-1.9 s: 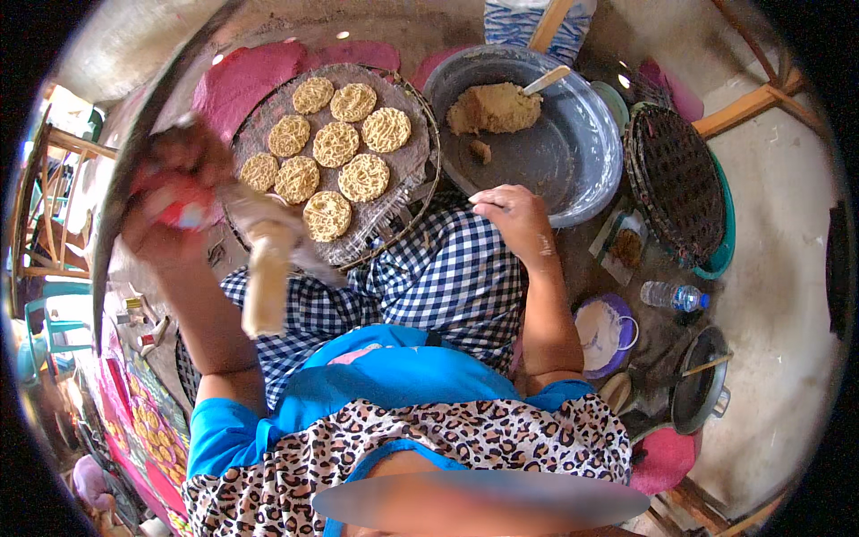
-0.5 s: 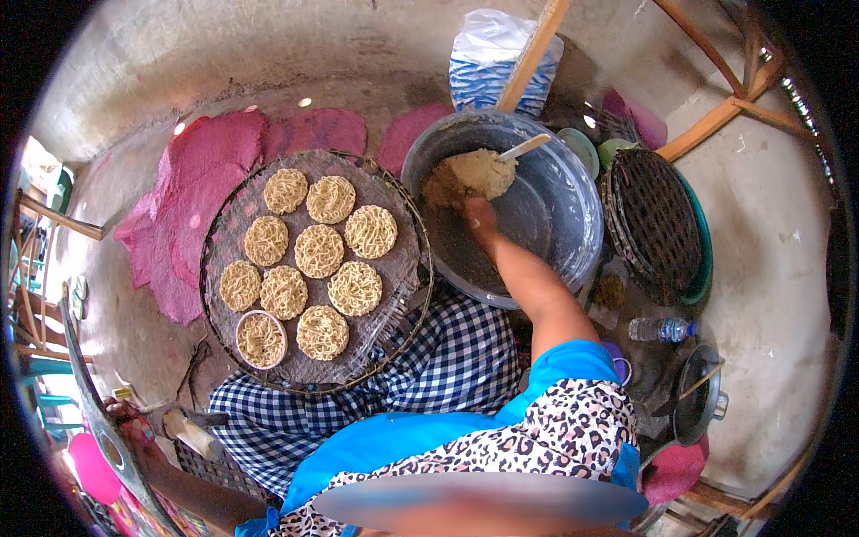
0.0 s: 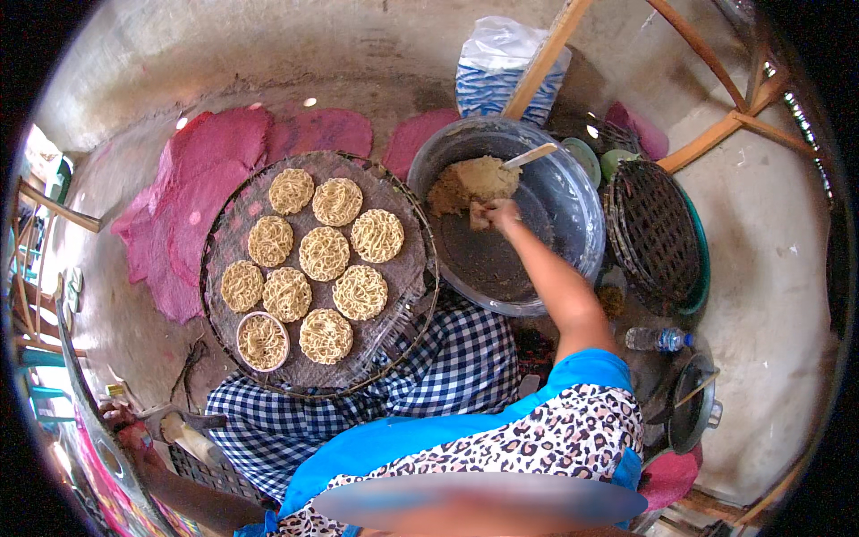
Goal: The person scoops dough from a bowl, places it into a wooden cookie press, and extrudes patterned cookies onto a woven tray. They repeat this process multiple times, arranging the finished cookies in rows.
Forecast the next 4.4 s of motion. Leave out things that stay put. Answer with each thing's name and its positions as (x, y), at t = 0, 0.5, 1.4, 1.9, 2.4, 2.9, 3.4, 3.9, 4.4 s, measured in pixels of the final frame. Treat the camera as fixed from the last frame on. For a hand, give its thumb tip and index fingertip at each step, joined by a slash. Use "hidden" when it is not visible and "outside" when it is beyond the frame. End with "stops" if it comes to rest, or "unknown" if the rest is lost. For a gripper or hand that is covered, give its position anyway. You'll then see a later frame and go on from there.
wooden press barrel with red can: (118, 434) (168, 418) (239, 385) (269, 363) (296, 378) (311, 371) (254, 382) (278, 342) (308, 316)
wooden press plunger: (181, 430) (224, 438) (250, 450) (312, 447) (303, 443) (312, 433) (310, 460) (427, 330) (356, 397)
small lump of dough: (479, 215) (488, 217) (535, 252) (401, 375) (278, 415) (296, 397) (253, 386) (281, 351) hidden
left hand: (154, 406)/(139, 391) (173, 407)/(149, 382) (237, 387)/(220, 358) (295, 380)/(265, 332) (333, 384)/(298, 331) (335, 377)/(298, 324) (318, 412)/(298, 348) (297, 352)/(270, 322) (307, 357)/(299, 343)
right hand: (480, 208)/(483, 205) (491, 207)/(482, 194) (526, 229)/(525, 239) (405, 383)/(397, 304) (288, 407)/(282, 389) (305, 402)/(301, 369) (405, 334)/(361, 285) (451, 275)/(401, 261) (363, 388)/(359, 340)

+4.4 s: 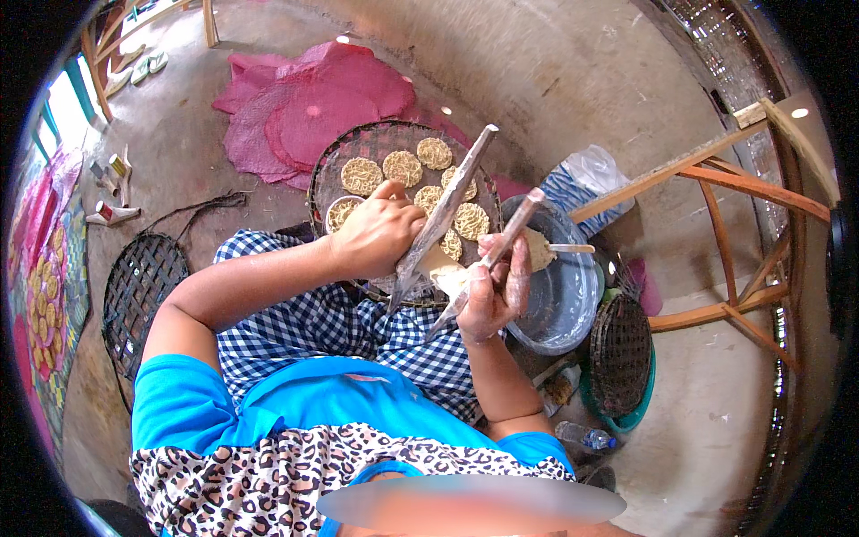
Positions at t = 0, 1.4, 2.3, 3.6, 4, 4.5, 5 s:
wooden press barrel with red can: (440, 222) (375, 213) (363, 217) (243, 206) (246, 215) stops
wooden press plunger: (472, 275) (437, 204) (430, 210) (274, 210) (276, 218) stops
left hand: (407, 248)/(416, 233) (404, 237)/(442, 270) (405, 252)/(425, 295) (237, 217)/(265, 244) (243, 221)/(267, 248) stops
right hand: (478, 273)/(520, 235) (418, 114)/(417, 145) (429, 151)/(396, 164) unknown

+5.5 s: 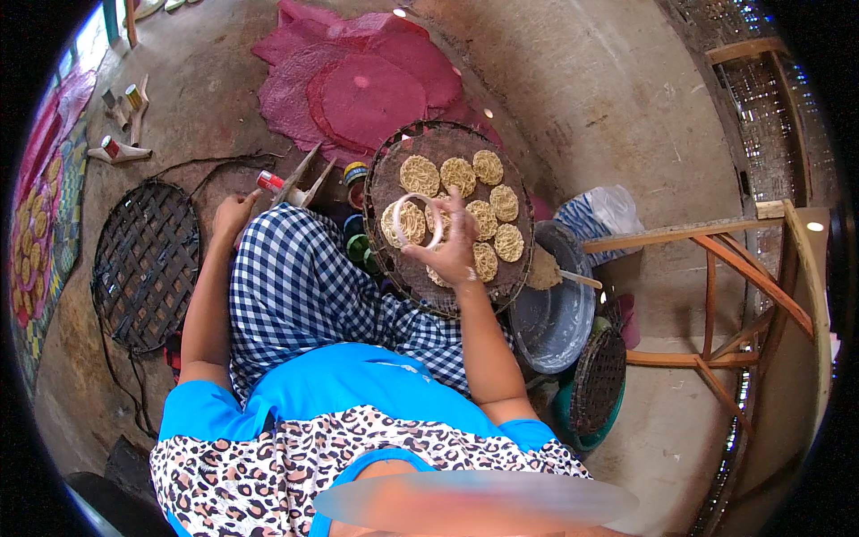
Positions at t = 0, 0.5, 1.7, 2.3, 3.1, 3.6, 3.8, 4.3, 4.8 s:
pale pink ring mold: (417, 223) (493, 370) stops
grey mesh liner with cookies: (451, 212) (451, 212) (450, 221) (452, 221) (146, 197) (148, 263) stops
left hand: (259, 190)/(246, 204) (352, 168)/(347, 151) (380, 150)/(367, 143) (402, 150)/(391, 145) (69, 193)/(66, 192) (95, 286)/(94, 287) (95, 289)/(93, 292) (197, 234)/(191, 224) (346, 179)/(365, 167)
right hand: (406, 255)/(457, 190) (491, 390)/(507, 345) (520, 256)/(520, 258) (520, 241)/(525, 239) (251, 126)/(254, 121) (196, 225)/(201, 219) (201, 225)/(209, 211) (177, 212)/(181, 199) (526, 324)/(533, 316)

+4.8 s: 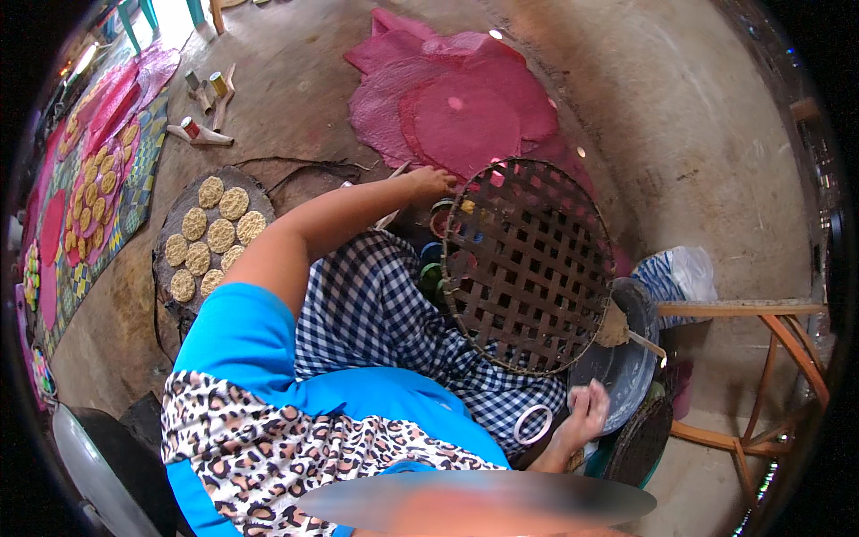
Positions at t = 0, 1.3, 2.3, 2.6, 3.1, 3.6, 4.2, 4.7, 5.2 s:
small blue cup: hidden (248, 248) (190, 306) stops
small olive green cup: hidden (249, 241) (193, 298) (200, 303) (200, 303) (200, 303) (198, 304) (158, 239) (184, 201)
left hand: (430, 203)/(452, 194) (267, 250)/(240, 230) (213, 294)/(180, 297) (182, 291)/(173, 300) (173, 287)/(163, 298) (167, 289)/(167, 297) (215, 315)/(191, 287) (178, 241)/(160, 230) (197, 209)/(184, 190)
right hand: (582, 389)/(590, 381) (564, 369)/(568, 361) (565, 363)/(569, 354) (570, 366)/(575, 355) (566, 363)/(569, 353) (561, 363)/(565, 354) (560, 358)/(564, 350) (564, 356)/(567, 349) (564, 373)/(568, 366)

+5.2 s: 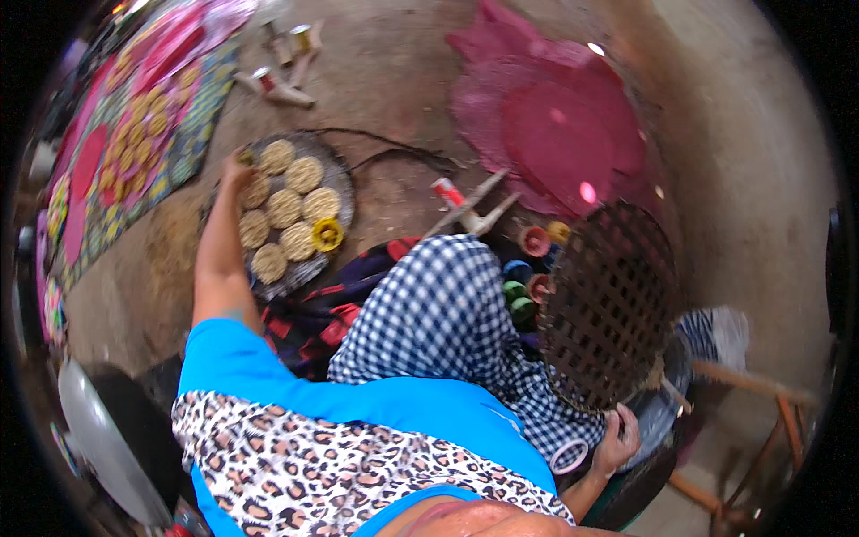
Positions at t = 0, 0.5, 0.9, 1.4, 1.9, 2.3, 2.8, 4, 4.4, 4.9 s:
wooden press barrel with red can: (458, 204) (458, 204) (458, 204) (458, 204) (458, 204) (458, 204) (458, 204) (454, 185) (454, 98) (648, 351)
wooden press plunger: (483, 223) (483, 223) (483, 223) (483, 223) (483, 223) (483, 223) (483, 223) (468, 197) (473, 87) (644, 387)
pale pink ring mold: (569, 456) (569, 456) (569, 456) (571, 455) (571, 460) (569, 459) (564, 452) (576, 445) (590, 324) (581, 306)
round pink mesh liner: (562, 134) (562, 134) (562, 134) (569, 138) (675, 166) (617, 261) (609, 295) (626, 283) stops
left hand: (257, 167)/(246, 145) (337, 122)/(321, 107) (442, 110)/(433, 117) (521, 50)/(508, 45) (737, 173)/(741, 166) (626, 348)/(627, 345) (595, 382)/(606, 384) (440, 183)/(447, 174) (462, 114)/(456, 88) (615, 342)/(641, 325)
right hand: (614, 415)/(618, 409) (608, 418)/(615, 419) (597, 441)/(601, 441) (593, 444)/(598, 444) (587, 461)/(590, 462) (583, 470)/(587, 471) (575, 460)/(580, 459) (589, 448)/(591, 450) (607, 326)/(609, 326) (722, 359)/(720, 295)

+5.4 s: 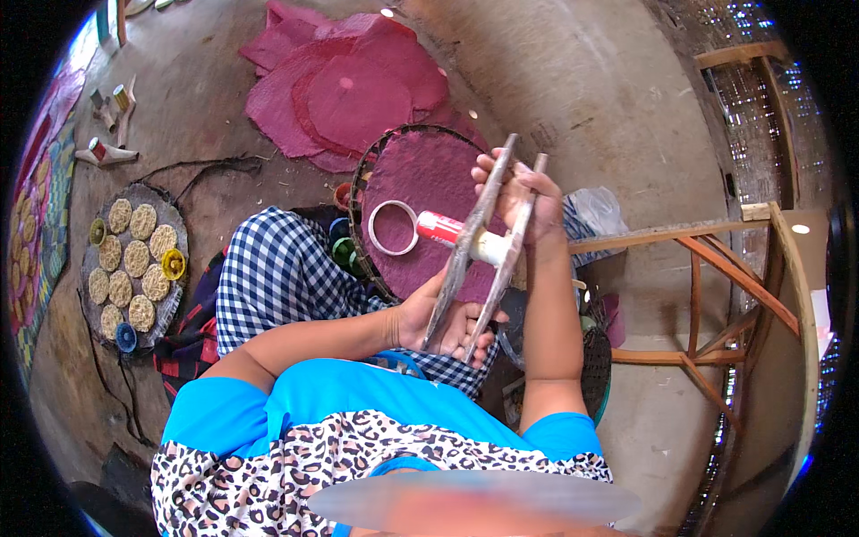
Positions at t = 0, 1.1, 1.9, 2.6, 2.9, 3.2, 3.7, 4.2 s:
wooden press barrel with red can: (459, 236) (413, 213) (427, 232) (360, 168) (266, 140) (274, 148) stops
wooden press plunger: (506, 252) (447, 206) (452, 229) (380, 145) (281, 116) (289, 128) stops
left hand: (459, 263)/(506, 318) (437, 236)/(455, 266) (447, 270)/(458, 293) (381, 206)/(382, 219) (297, 167)/(295, 186) (297, 175)/(296, 191) stops
right hand: (526, 177)/(498, 153) (427, 135)/(431, 145) (437, 154)/(442, 165) (419, 208)/(424, 181) (406, 237)/(412, 210) (402, 251)/(422, 214) (389, 259)/(410, 225) (377, 254)/(439, 197)

